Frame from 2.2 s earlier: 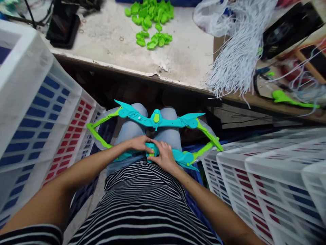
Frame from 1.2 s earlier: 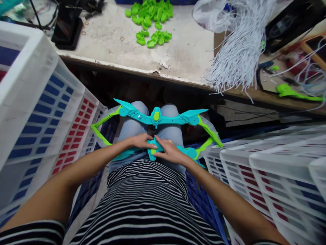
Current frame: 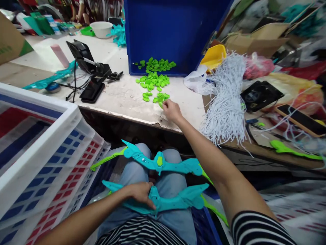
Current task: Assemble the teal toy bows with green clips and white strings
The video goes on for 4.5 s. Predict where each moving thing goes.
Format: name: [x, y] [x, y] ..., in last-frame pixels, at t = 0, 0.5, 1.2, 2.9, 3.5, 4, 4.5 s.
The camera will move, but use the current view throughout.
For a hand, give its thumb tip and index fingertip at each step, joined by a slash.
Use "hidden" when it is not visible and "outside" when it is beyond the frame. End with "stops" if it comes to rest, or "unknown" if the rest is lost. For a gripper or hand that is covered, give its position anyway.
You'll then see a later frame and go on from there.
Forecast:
teal toy bow with green limbs: [160, 163] [160, 163] [160, 163] [160, 163] [146, 164] [151, 169] [151, 169]
teal toy bow with green limbs: [154, 199] [152, 195] [155, 195] [152, 192] [151, 193] [152, 196] [149, 194]
small green clip: [161, 103] [179, 118] [179, 124] [152, 191] [151, 191] [153, 193] [149, 191]
white string: hidden hidden hidden hidden [229, 160] [239, 194] [231, 181]
white string: hidden hidden hidden hidden [230, 158] [239, 165] hidden
left hand: [154, 212]/[153, 196] [157, 191]/[152, 189] [161, 188]/[157, 187] [159, 188]/[154, 183] [148, 166]/[147, 154] [195, 217]/[195, 209] [215, 234]/[215, 241]
right hand: [164, 107]/[161, 108] [182, 115]/[179, 117] [178, 128]/[175, 124] [221, 151]/[218, 150] [223, 167]/[223, 166] outside outside/[236, 243]

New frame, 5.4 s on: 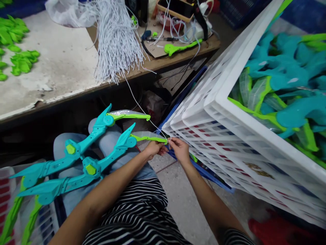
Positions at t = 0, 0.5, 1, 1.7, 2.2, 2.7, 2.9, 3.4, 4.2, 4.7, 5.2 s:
teal toy bow with green limbs: [72, 152] [72, 152] [72, 152] [72, 152] [74, 151] [72, 152] [75, 150] [79, 148] [90, 135] [90, 134] [75, 141]
teal toy bow with green limbs: [91, 171] [93, 169] [92, 171] [93, 178] stops
small green clip: [90, 169] [91, 168] [92, 169] [90, 176] stops
white string: [144, 112] [118, 176] [116, 171] [107, 174] stops
white string: hidden hidden hidden [153, 125] [154, 116] [143, 128] [118, 134] [111, 147] [85, 149] [84, 147] [81, 146]
right hand: [168, 139]/[166, 138] [169, 139]/[168, 139] [169, 140]/[170, 140] [155, 115]/[154, 117] [150, 118]/[148, 120] [146, 123]/[147, 110] [146, 122]/[148, 107] [120, 123]/[118, 117] [70, 146]/[66, 143] [69, 146]/[67, 142] [54, 150]/[47, 150]

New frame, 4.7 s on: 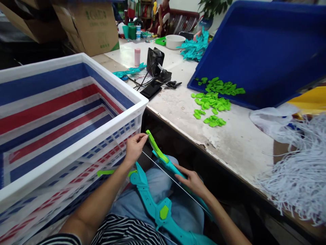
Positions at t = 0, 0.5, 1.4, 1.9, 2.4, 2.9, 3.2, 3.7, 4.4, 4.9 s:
teal toy bow with green limbs: [183, 178] [183, 179] [189, 184] [194, 190] [190, 187] [194, 190] [193, 187] [191, 189] stops
white string: [173, 181] [174, 179] [161, 129] [182, 156] [218, 203] [223, 204] [220, 232] [171, 200] stops
left hand: [147, 135]/[148, 136] [151, 135]/[148, 133] [149, 141]/[154, 143] [143, 133]/[146, 133] [152, 136]/[150, 138] [148, 140]/[152, 140] [150, 138]/[151, 140] [125, 152]/[128, 149] [123, 223]/[126, 220] [121, 226]/[122, 218]
right hand: [176, 174]/[172, 164] [174, 170]/[169, 161] [181, 111]/[178, 114] [148, 139]/[146, 141] [150, 136]/[145, 131] [151, 135]/[147, 137] [154, 137]/[151, 140] [165, 165]/[162, 165] [127, 173]/[124, 162] [137, 225]/[137, 227]

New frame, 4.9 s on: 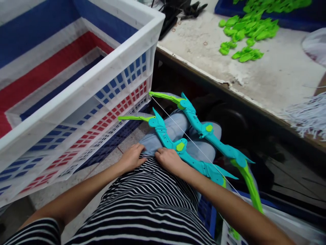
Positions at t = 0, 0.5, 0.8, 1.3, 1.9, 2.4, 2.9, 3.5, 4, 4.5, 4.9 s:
teal toy bow with green limbs: [179, 149] [179, 149] [181, 147] [177, 152] [188, 159] [188, 156] [184, 151] [184, 149] [193, 155] [196, 154] [196, 155]
small green clip: [180, 146] [180, 146] [181, 150] [184, 156] [187, 164] hidden hidden hidden hidden hidden hidden
white string: [192, 171] [194, 174] [195, 176] [173, 181] [170, 160] [181, 153] [176, 152] [173, 150] [184, 129] [190, 152] [190, 153]
left hand: [145, 158]/[145, 153] [144, 156]/[143, 157] [144, 155]/[143, 158] [159, 139]/[162, 145] [150, 114]/[146, 120] [155, 92]/[152, 97] [156, 88]/[152, 91] [155, 90]/[150, 93] [160, 98]/[164, 98] [161, 75]/[154, 81] [168, 79]/[160, 86]
right hand: [159, 157]/[158, 159] [153, 150]/[154, 152] [154, 125]/[152, 126] [145, 119]/[140, 111] [157, 123]/[155, 114] [157, 124]/[154, 116] [158, 118]/[155, 112] [153, 92]/[152, 97] [209, 49]/[203, 58] [161, 87]/[157, 91] [163, 84]/[156, 77]

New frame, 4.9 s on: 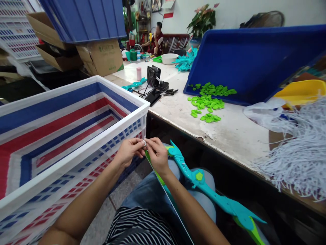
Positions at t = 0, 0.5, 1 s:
teal toy bow with green limbs: [176, 210] [181, 218] [187, 225]
white string: [173, 208] [170, 209] [157, 209]
left hand: [150, 142]/[146, 145] [145, 148]/[145, 148] [136, 156]/[138, 154]
right hand: [148, 143]/[143, 139] [146, 145]/[144, 149] [161, 155]/[159, 155]

